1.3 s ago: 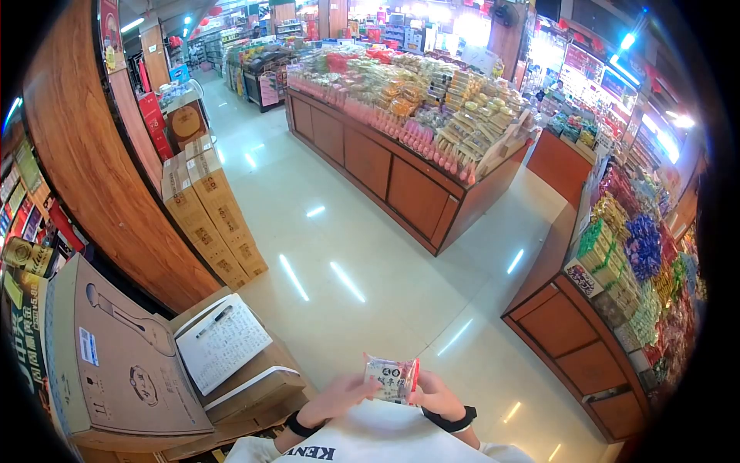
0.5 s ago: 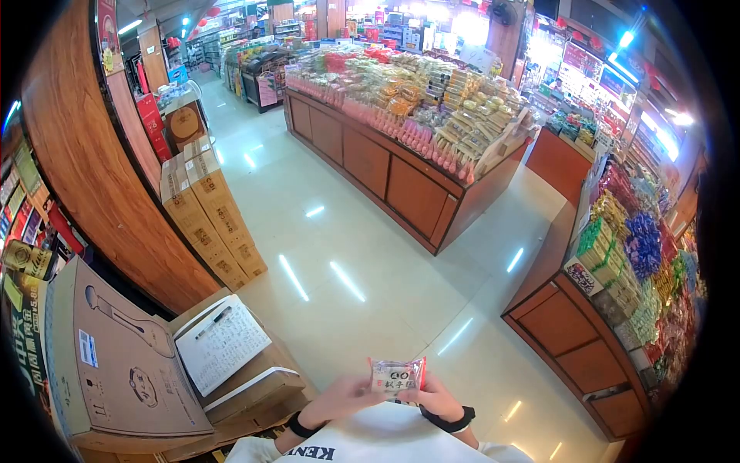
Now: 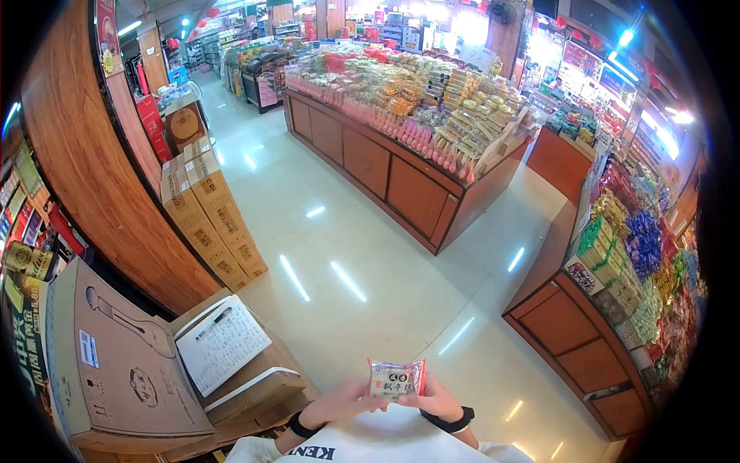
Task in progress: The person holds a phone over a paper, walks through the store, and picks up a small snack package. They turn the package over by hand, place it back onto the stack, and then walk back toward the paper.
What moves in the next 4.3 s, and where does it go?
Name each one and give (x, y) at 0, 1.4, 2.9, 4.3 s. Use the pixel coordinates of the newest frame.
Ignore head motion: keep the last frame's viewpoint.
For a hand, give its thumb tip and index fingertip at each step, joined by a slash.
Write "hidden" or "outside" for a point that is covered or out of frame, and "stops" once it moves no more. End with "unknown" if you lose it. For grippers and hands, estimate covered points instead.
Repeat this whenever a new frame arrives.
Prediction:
small white snack packet with red edges: (397, 380) (398, 379) (549, 282) (551, 172)
left hand: (387, 402)/(391, 398) (390, 401)/(394, 393) (546, 285)/(540, 288) (547, 172)/(547, 176)
right hand: (398, 399)/(389, 378) (395, 400)/(385, 382) (549, 288)/(544, 288) (554, 170)/(549, 171)

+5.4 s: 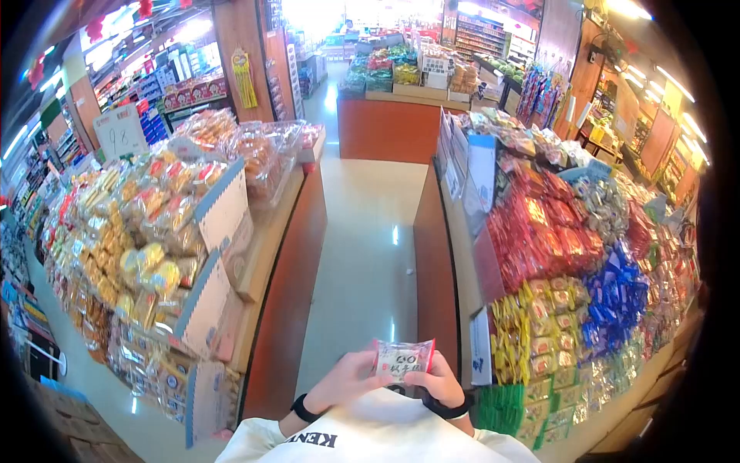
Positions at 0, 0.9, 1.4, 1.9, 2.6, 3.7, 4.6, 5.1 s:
small white snack packet with red edges: (404, 361) (351, 168) (376, 124) (350, 99) (297, 94) (248, 114) hidden hidden
left hand: (390, 378)/(393, 366) (339, 179)/(340, 177) (369, 129)/(367, 129) (344, 101)/(342, 100) (302, 96)/(295, 99) (255, 109)/(253, 112) (270, 90)/(261, 96) (319, 87)/(312, 87)
right hand: (403, 378)/(394, 361) (358, 175)/(351, 174) (385, 126)/(378, 129) (359, 98)/(355, 99) (306, 91)/(299, 92) (254, 115)/(248, 116) (268, 105)/(263, 105) (314, 104)/(312, 104)

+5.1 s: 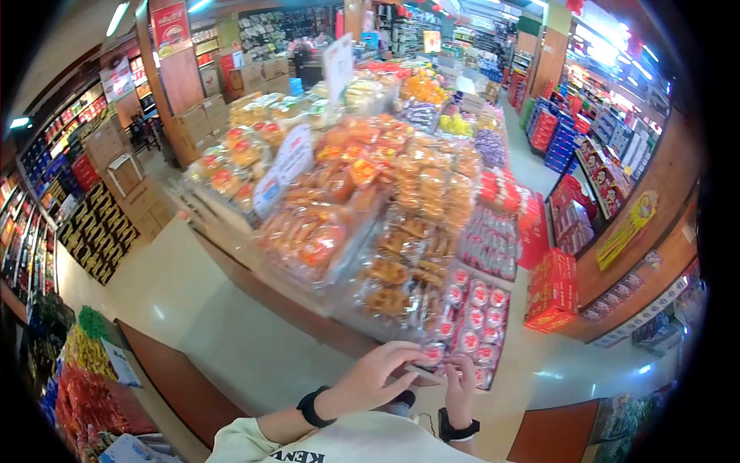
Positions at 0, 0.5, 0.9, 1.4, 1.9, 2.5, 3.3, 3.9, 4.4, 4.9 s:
left hand: (414, 376)/(424, 357) (221, 352)/(219, 346) (156, 308)/(155, 304) (130, 292)/(129, 289) (97, 249)/(97, 247) (95, 227)/(95, 225) (108, 184)/(108, 183) (99, 174)/(100, 172) (110, 159)/(110, 157) (123, 142)/(123, 141)
right hand: (448, 367)/(447, 364) (257, 358)/(255, 357) (176, 282)/(175, 282) (157, 229)/(157, 230) (123, 211)/(122, 211) (111, 200)/(111, 201) (126, 157)/(125, 160) (116, 148)/(115, 151) (128, 138)/(127, 141) (139, 128)/(137, 131)

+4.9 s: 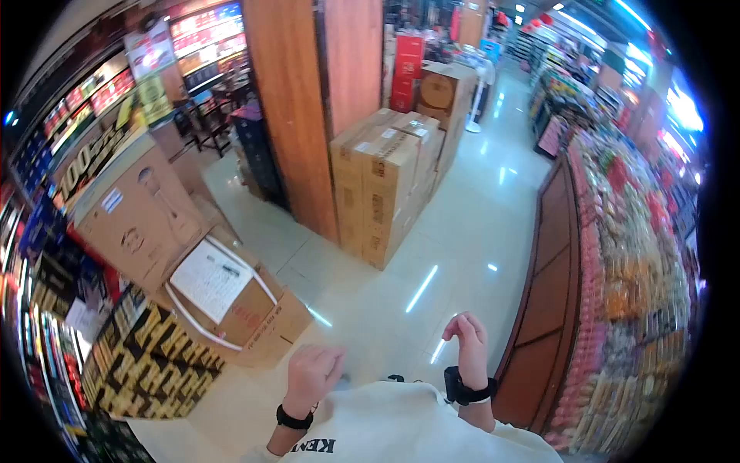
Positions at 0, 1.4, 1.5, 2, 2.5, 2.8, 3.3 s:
left hand: (341, 357)/(341, 353) (327, 330)/(331, 328) (327, 331)/(330, 329) (325, 332)/(329, 330) (325, 328)/(328, 325) (317, 316)/(320, 312) (226, 316)/(220, 304)
right hand: (463, 318)/(450, 330) (425, 378)/(409, 383) (423, 378)/(408, 384) (426, 376)/(409, 382) (422, 361)/(413, 364) (426, 322)/(417, 328) (315, 270)/(312, 278)

